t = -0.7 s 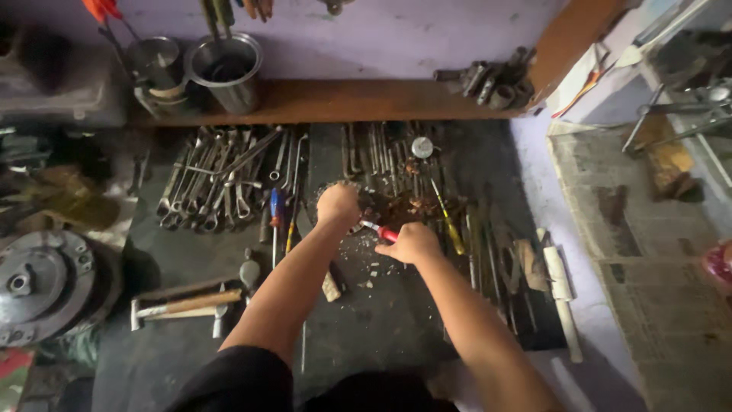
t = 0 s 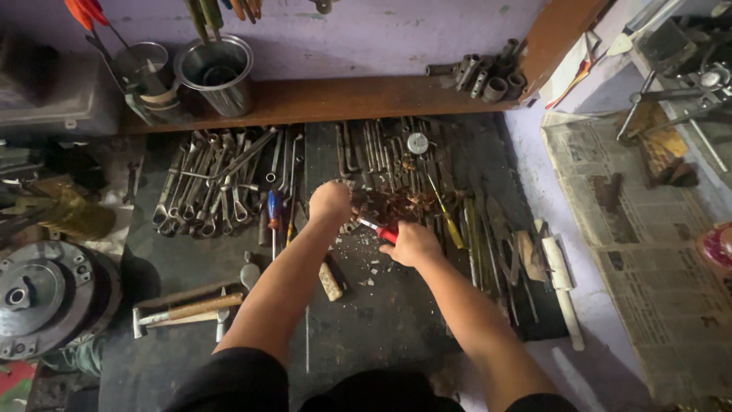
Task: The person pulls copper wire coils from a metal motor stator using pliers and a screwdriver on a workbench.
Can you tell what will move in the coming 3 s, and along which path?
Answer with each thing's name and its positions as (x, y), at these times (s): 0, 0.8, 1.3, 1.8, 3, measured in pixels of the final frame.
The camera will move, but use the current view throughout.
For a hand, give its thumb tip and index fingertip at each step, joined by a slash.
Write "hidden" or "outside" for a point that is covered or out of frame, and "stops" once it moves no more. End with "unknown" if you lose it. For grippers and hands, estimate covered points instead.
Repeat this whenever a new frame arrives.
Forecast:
red-handled pliers: (385, 233) (387, 228) (394, 220) (390, 231) (383, 226)
right hand: (380, 249)/(403, 231) (393, 237)/(399, 221) (392, 228)/(395, 215) (394, 233)/(401, 228) (380, 232)/(398, 229)

